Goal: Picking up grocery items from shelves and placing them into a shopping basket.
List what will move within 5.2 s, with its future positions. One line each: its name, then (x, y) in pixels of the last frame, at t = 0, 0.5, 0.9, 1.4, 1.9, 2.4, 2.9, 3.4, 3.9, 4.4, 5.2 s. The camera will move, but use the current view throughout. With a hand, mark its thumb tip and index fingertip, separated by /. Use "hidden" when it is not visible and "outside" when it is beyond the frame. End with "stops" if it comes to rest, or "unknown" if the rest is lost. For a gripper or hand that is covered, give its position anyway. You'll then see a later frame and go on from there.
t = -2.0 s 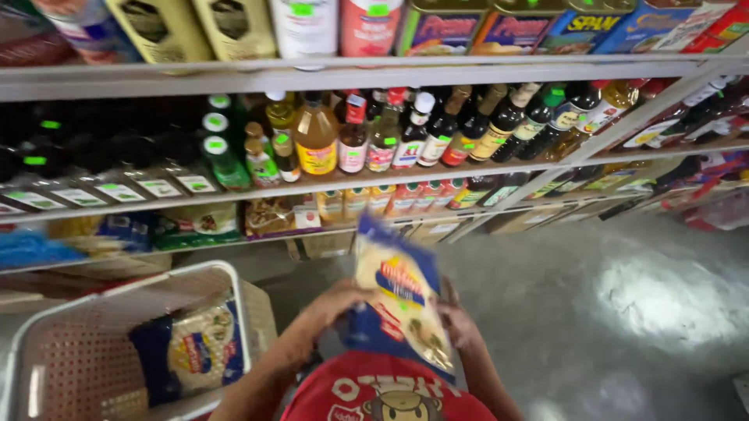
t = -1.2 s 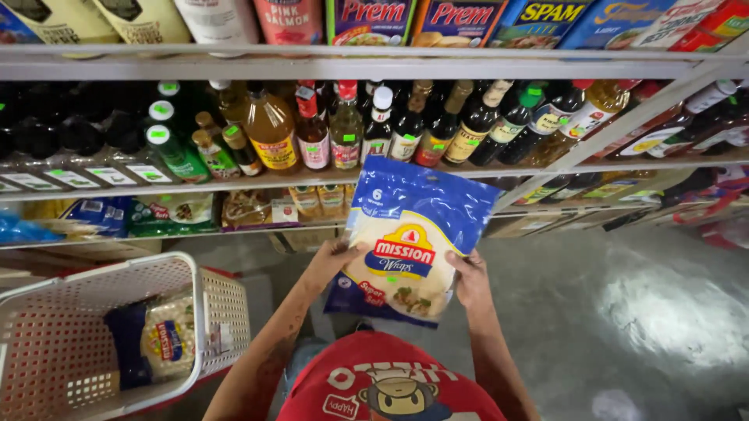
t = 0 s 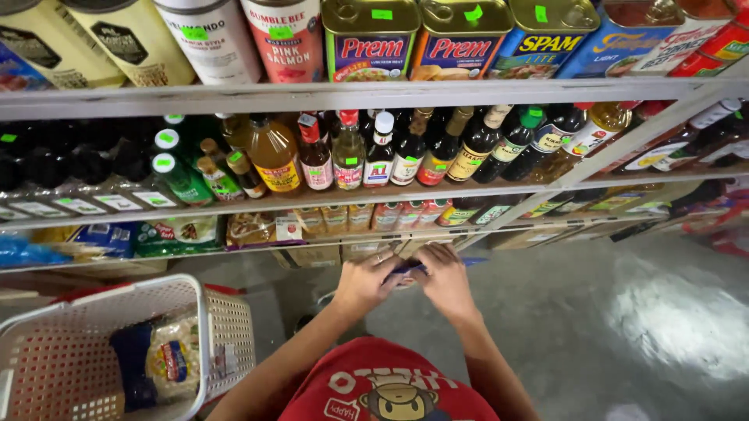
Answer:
blue Mission wraps pack: (406, 270) (374, 273) (371, 279) (368, 263) (398, 246) (397, 258) (412, 267) (436, 275) (515, 255) (523, 247) (532, 243)
left hand: (406, 277)/(398, 266) (361, 273)/(360, 266) (358, 282)/(362, 259) (349, 259)/(350, 243) (365, 266)/(363, 256) (369, 257)/(372, 254) (399, 266)/(403, 258) (426, 272)/(430, 252) (495, 253)/(495, 243) (505, 245)/(503, 238) (541, 244)/(531, 231)
right hand: (413, 274)/(415, 258) (399, 270)/(394, 261) (379, 281)/(371, 266) (384, 270)/(380, 259) (419, 220)/(444, 181) (403, 269)/(398, 227) (422, 266)/(423, 255) (458, 276)/(450, 262) (535, 251)/(535, 241) (550, 238)/(553, 214) (541, 240)/(541, 230)

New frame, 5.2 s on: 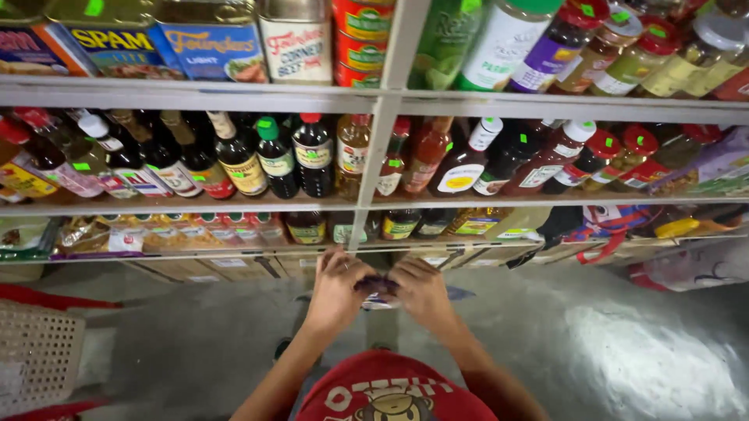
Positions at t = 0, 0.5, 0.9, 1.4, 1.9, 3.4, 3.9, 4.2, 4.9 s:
blue Mission wraps pack: (378, 291) (386, 300) (388, 285) (400, 258) (410, 255) (438, 254) (445, 254) (457, 243) (441, 310)
left hand: (381, 295)/(372, 279) (386, 295)/(377, 278) (380, 278)/(372, 275) (382, 246)/(365, 236) (382, 229)/(370, 222) (367, 228)/(365, 216) (374, 257)/(374, 220) (401, 270)/(404, 257) (422, 293)/(420, 290)
right hand: (395, 289)/(395, 279) (404, 291)/(409, 278) (418, 275)/(410, 258) (454, 253)/(458, 223) (487, 227)/(492, 220) (523, 222)/(529, 225) (547, 220)/(553, 221) (565, 208)/(566, 200) (483, 321)/(479, 315)

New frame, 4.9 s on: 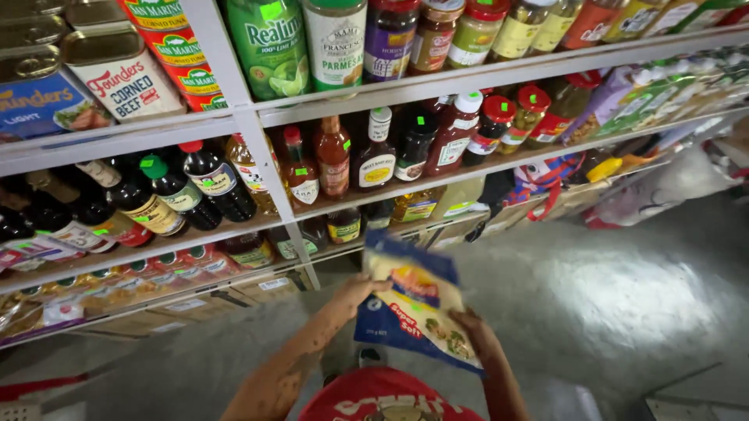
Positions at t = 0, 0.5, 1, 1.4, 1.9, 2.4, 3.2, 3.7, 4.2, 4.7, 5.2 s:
blue Mission wraps pack: (415, 304) (388, 277) (401, 274) (420, 263) (426, 261) (470, 289) (438, 299) (481, 268) (368, 320) (275, 300) (150, 380)
left hand: (394, 289)/(393, 286) (388, 272)/(402, 272) (381, 279)/(389, 274) (383, 275)/(387, 268) (376, 250)/(379, 243) (400, 168)/(398, 142) (414, 181)/(402, 145) (384, 269)/(400, 286) (317, 299)/(344, 302) (194, 334)/(238, 329) (115, 415)/(123, 415)
right hand: (457, 310)/(453, 305) (437, 282)/(445, 259) (437, 291)/(433, 276) (457, 281)/(453, 267) (462, 284)/(459, 281) (509, 308)/(509, 290) (488, 315)/(494, 303) (515, 286)/(490, 264) (399, 318)/(388, 307) (328, 308)/(330, 294) (181, 352)/(175, 346)

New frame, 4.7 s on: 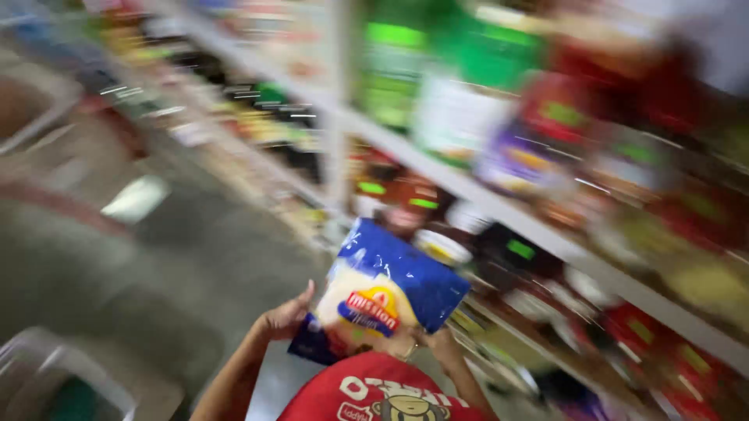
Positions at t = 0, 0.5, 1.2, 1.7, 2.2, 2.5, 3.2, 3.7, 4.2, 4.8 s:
blue Mission wraps pack: (377, 302) (258, 294) (218, 254) (190, 163) (191, 141) (189, 144) (183, 138) (176, 134) (177, 133) (183, 129)
left hand: (316, 291)/(343, 309) (209, 305)/(211, 309) (160, 260)/(158, 260) (133, 152)/(128, 153) (136, 116)/(132, 113) (128, 110)/(124, 109) (111, 120)/(108, 121) (118, 135)/(122, 137) (127, 134)/(128, 133) (61, 127)/(62, 127)
right hand: (408, 337)/(413, 324) (283, 291)/(277, 281) (238, 258)/(232, 255) (188, 182)/(190, 161) (182, 160)/(199, 143) (175, 156)/(186, 134) (194, 162)/(209, 142) (188, 157)/(201, 141) (191, 160)/(205, 144) (154, 144)/(161, 128)

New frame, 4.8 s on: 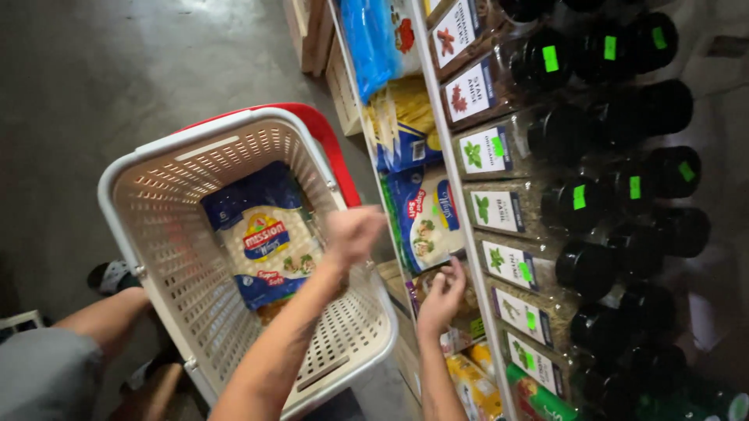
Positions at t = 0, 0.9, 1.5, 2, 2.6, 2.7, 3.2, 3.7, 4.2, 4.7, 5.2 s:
blue Mission wraps pack: (264, 239) (257, 214) (281, 249) outside outside outside outside outside outside outside outside
white shopping basket with red frame: (246, 263) (246, 263) (246, 263) (246, 263) (246, 263) (246, 263) (246, 263) (246, 263) (246, 263) (341, 233) (322, 154)
left hand: (386, 224)/(384, 219) (273, 262)/(247, 257) (256, 225)/(282, 227) (463, 385)/(481, 363) outside outside outside outside outside (347, 373)/(396, 369) (328, 277)/(381, 277)
right hand: (436, 278)/(456, 264) (303, 241)/(314, 226) (340, 339)/(332, 314) outside outside outside outside outside outside outside outside

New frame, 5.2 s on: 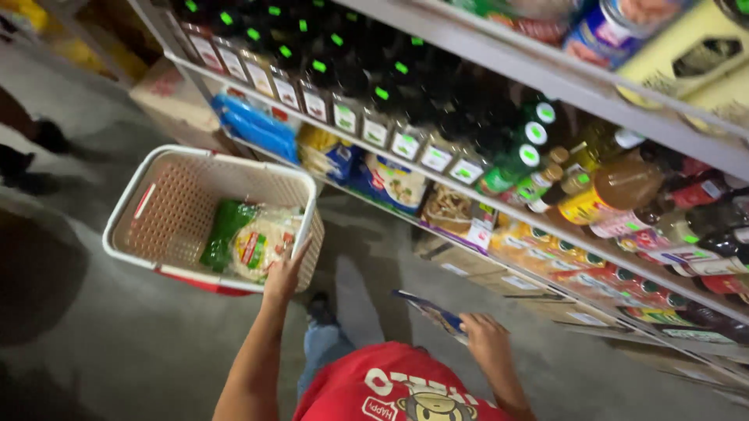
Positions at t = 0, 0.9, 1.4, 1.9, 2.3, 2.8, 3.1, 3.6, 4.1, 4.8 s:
blue Mission wraps pack: (433, 316) (361, 271) (422, 281) (473, 273) (474, 267) (468, 280) (423, 259) (406, 268) (403, 268) (413, 226)
white shopping basket with red frame: (213, 220) (191, 236) stops
left hand: (287, 270)/(307, 239) (334, 263)/(343, 251) (399, 270)/(399, 261) (446, 268)/(437, 259) (439, 256)/(432, 252) (466, 264)/(455, 257) (394, 233)/(411, 236) (378, 274)/(380, 274) (375, 277)/(376, 273) (376, 245)/(379, 241)
right hand: (465, 323)/(465, 318) (402, 279)/(404, 272) (472, 289)/(479, 285) (534, 276)/(540, 266) (552, 269)/(550, 261) (448, 299)/(449, 274) (457, 289)/(454, 283) (439, 289)/(437, 282) (430, 310)/(432, 283) (427, 275)/(431, 260)

